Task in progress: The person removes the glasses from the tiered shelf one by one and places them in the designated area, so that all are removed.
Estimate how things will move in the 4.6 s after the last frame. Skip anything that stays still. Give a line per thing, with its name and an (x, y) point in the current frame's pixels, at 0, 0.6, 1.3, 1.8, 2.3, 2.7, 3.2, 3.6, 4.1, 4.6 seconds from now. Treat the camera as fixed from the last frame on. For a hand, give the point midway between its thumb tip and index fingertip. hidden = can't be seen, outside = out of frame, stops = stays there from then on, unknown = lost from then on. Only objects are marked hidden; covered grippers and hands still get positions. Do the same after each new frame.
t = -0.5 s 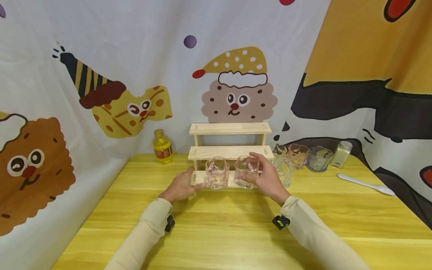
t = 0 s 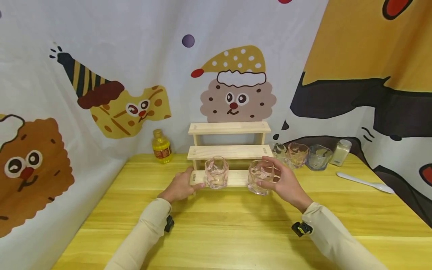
pale pink faceted glass: (261, 177) (286, 173) (312, 167) (309, 171) (304, 172) stops
right hand: (261, 169) (287, 164) (314, 157) (310, 164) (306, 166) (305, 167) (306, 167) (305, 166) (267, 167) (223, 171)

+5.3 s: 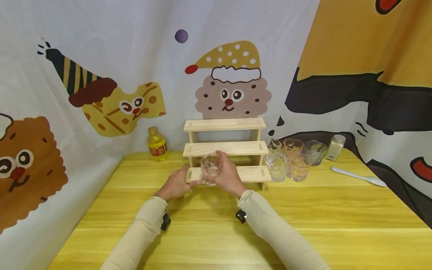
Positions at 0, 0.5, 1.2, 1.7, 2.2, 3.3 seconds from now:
pale pink faceted glass: (211, 170) (218, 173) (252, 184) (287, 192) (320, 192) (324, 171)
right hand: (210, 164) (216, 167) (248, 178) (282, 186) (316, 185) (327, 166)

